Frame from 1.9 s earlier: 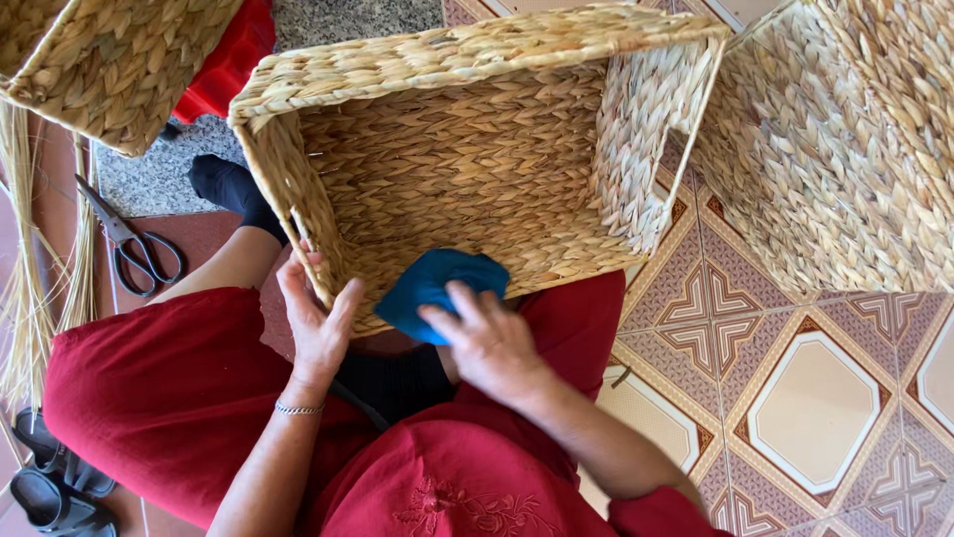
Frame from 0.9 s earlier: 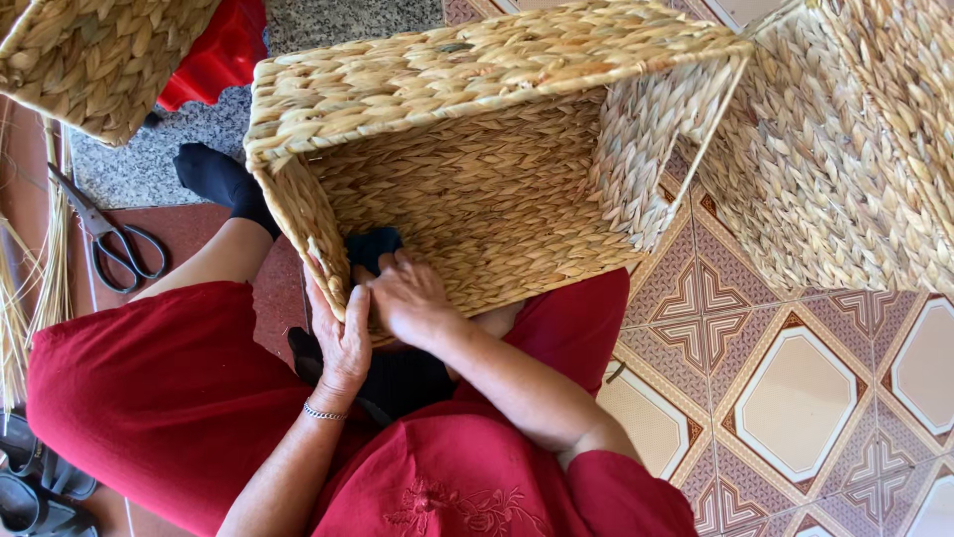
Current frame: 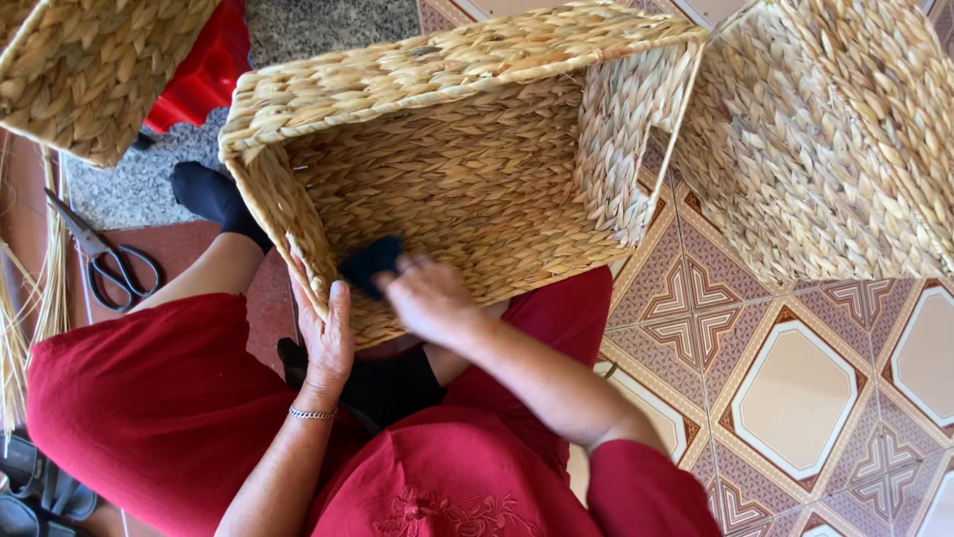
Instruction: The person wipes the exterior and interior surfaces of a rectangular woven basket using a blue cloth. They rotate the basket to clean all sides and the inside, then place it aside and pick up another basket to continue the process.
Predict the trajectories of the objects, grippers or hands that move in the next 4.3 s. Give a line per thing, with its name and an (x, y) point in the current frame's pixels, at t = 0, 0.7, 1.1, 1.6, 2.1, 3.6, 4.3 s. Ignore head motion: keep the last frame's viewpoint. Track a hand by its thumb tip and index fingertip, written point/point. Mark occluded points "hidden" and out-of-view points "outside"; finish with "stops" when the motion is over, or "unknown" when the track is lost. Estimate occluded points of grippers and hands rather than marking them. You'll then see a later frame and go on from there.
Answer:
rectangular woven basket: (455, 167) (462, 174) (463, 179) (478, 179) (465, 176) (502, 32) outside
blue cloth: (370, 265) (393, 260) (506, 225) (367, 265) (541, 217) (473, 138) (462, 135)
left hand: (342, 287)/(289, 252) (341, 289)/(291, 255) (339, 290)/(290, 255) (344, 289)/(298, 253) (361, 299)/(302, 253) outside (405, 16)/outside
right hand: (404, 300)/(392, 285) (404, 295)/(398, 280) (509, 247)/(505, 233) (390, 304)/(385, 297) (552, 242)/(545, 226) (474, 182)/(483, 138) (476, 181)/(469, 142)

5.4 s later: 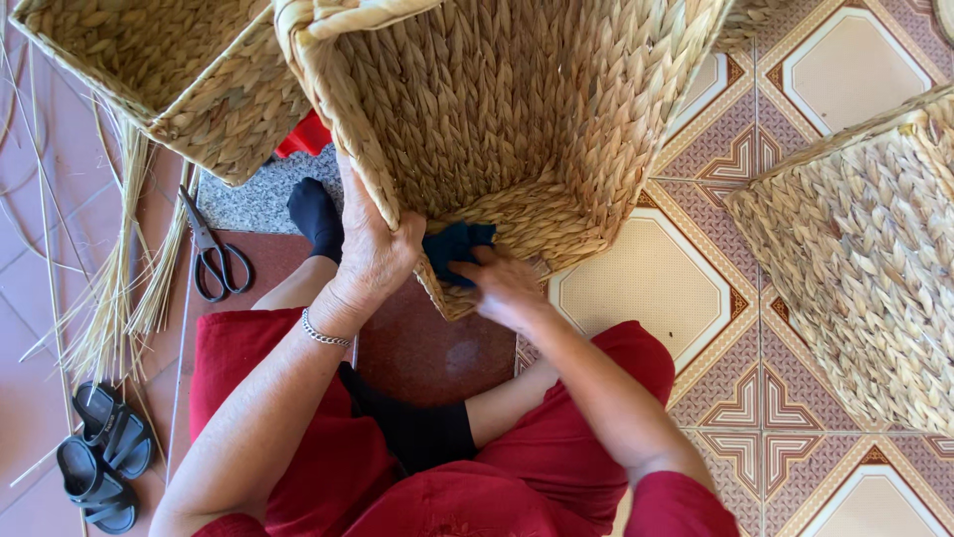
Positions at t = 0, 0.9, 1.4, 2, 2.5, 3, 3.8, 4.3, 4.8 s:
rectangular woven basket: (499, 119) (518, 125) (516, 142) (517, 114) (523, 121) (537, 116) (546, 87) (550, 116) (556, 131)
blue cloth: (456, 249) (523, 262) (626, 126) (653, 55) (594, 223) outside (439, 185) (909, 77) (925, 135)
left hand: (403, 216)/(345, 124) (395, 187)/(349, 85) (397, 201)/(336, 90) (400, 204)/(330, 92) (408, 215)/(332, 106) (423, 247)/(354, 158) (424, 246)/(403, 186) (434, 260)/(383, 177) (440, 267)/(394, 187)
right hand: (484, 291)/(456, 262) (562, 288)/(522, 275) (648, 195)/(616, 149) (702, 121)/(667, 85) (618, 259)/(588, 243) (866, 234)/outside (504, 261)/(464, 262) (926, 141)/outside (932, 182)/outside

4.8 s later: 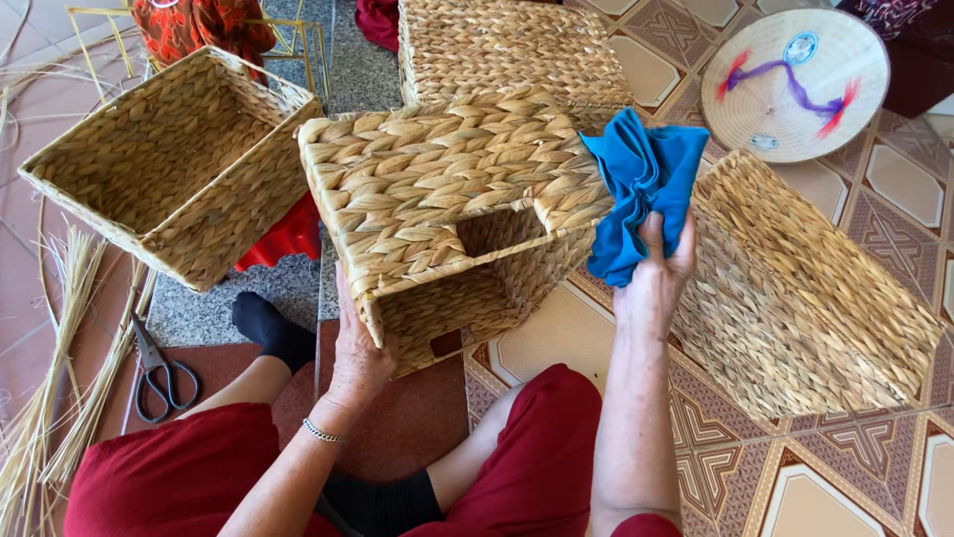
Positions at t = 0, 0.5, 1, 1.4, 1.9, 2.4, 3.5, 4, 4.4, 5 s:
rectangular woven basket: (455, 221) (449, 231) (469, 217) (463, 230) (444, 228) (299, 244) (224, 272) (450, 266) (456, 264) (486, 281)
blue cloth: (641, 191) (531, 153) (372, 169) (605, 158) (575, 287) (455, 244) (462, 281) (642, 248) (656, 237) (349, 297)
left hand: (386, 331)/(347, 268) (393, 336)/(350, 276) (390, 341)/(353, 274) (391, 336)/(349, 272) (373, 332)/(374, 309) (282, 348)/(273, 334) (48, 327)/outside (333, 362)/(264, 320) (344, 322)/(291, 281) (332, 342)/(317, 309)
right hand: (652, 212)/(673, 187) (535, 187)/(530, 143) (405, 221)/(389, 191) (596, 156)/(592, 140) (570, 246)/(564, 250) (463, 276)/(463, 246) (461, 276)/(458, 271) (628, 259)/(634, 245) (638, 259)/(662, 231) (356, 341)/(352, 302)

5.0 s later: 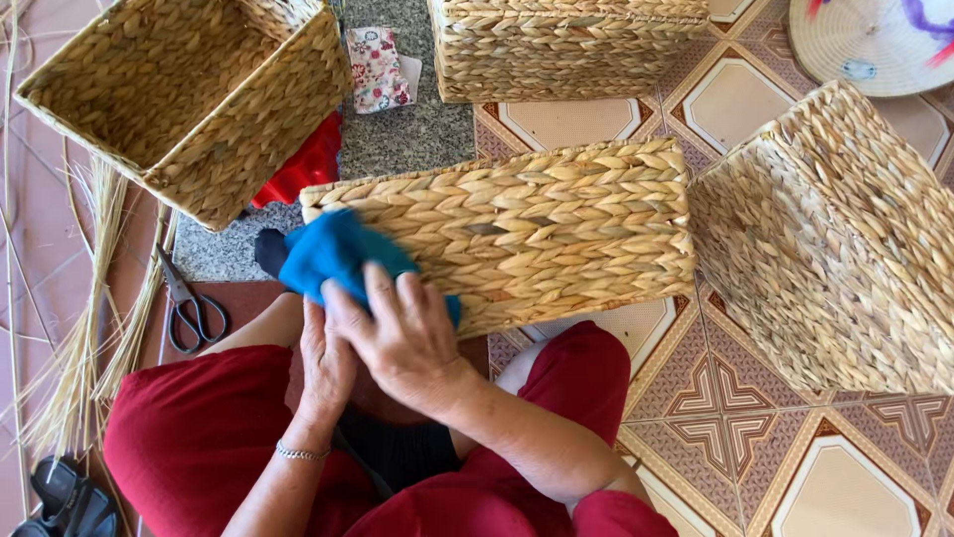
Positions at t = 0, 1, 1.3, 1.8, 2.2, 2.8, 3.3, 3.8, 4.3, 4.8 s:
rectangular woven basket: (507, 239) (508, 312) (488, 270) (451, 224) (454, 215) (444, 228) (443, 230) (433, 234) (415, 229) (413, 223)
blue cloth: (350, 264) (707, 284) (700, 260) (596, 222) (362, 318) (470, 262) (533, 242) (540, 192) (549, 172) (532, 159)
left hand: (338, 304)/(322, 266) (346, 384)/(326, 327) (326, 340)/(312, 280) (347, 329)/(321, 296) (337, 328)/(318, 303) (339, 332)/(322, 300) (339, 333)/(320, 303) (347, 334)/(324, 302) (351, 334)/(325, 304) (356, 334)/(328, 304)
right hand: (360, 311)/(354, 271) (710, 285)/(716, 253) (697, 265)/(713, 227) (575, 248)/(594, 222) (379, 362)/(374, 322) (469, 306)/(473, 277) (532, 256)/(539, 234) (536, 199)/(563, 157) (565, 164)/(574, 144) (521, 204)/(554, 151)

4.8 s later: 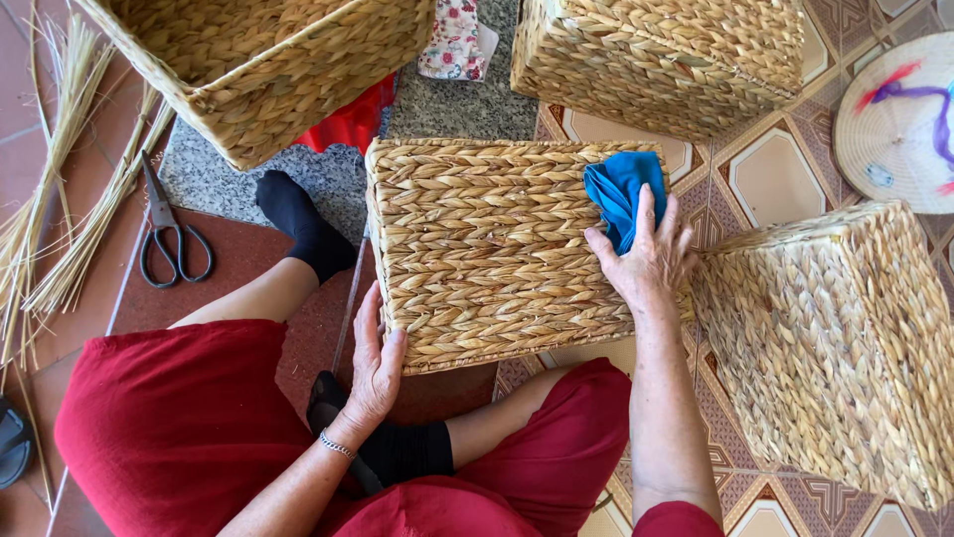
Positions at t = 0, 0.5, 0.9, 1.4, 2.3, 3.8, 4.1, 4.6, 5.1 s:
rectangular woven basket: (522, 251) (535, 260) (537, 260) (538, 261) (549, 256) (547, 255) (547, 255) (543, 240) (530, 248)
blue cloth: (623, 194) (565, 154) (419, 176) (576, 252) (629, 316) (415, 383) (342, 384) (424, 263) (375, 231)
left hand: (400, 329)/(373, 286) (401, 332)/(375, 286) (394, 332)/(372, 289) (390, 334)/(369, 289) (441, 374)/(375, 303) (383, 435)/(342, 361) (339, 387)/(326, 348) (423, 295)/(415, 260) (390, 270)/(376, 246)
right hand: (595, 235)/(649, 193) (548, 186)/(568, 155) (471, 180)/(462, 172) (572, 297)/(597, 262) (589, 349)/(631, 311) (428, 450)/(456, 373) (446, 413)/(445, 367) (547, 313)/(574, 279) (545, 312)/(569, 280)

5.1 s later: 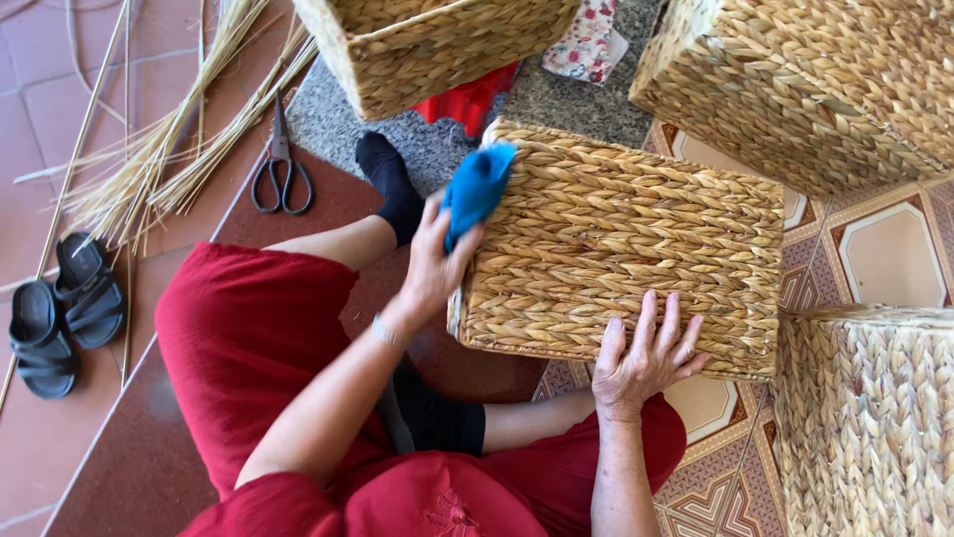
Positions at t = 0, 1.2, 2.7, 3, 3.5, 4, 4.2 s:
rectangular woven basket: (619, 251) (605, 255) (632, 254) (628, 260) (627, 258) (657, 277) (657, 277)
blue cloth: (477, 191) (446, 322) (533, 97) (509, 246) (512, 237) (597, 220) (616, 278)
left hand: (479, 233)/(473, 206) (449, 325)/(447, 307) (545, 115)/(538, 92) (497, 273)/(510, 260) (514, 252)/(508, 237) (579, 200)/(588, 189) (572, 264)/(584, 241)
right hand: (615, 319)/(649, 294) (620, 324)/(652, 297) (610, 320)/(647, 293) (605, 320)/(644, 295) (607, 321)/(644, 296) (624, 347)/(683, 301) (582, 330)/(656, 278)

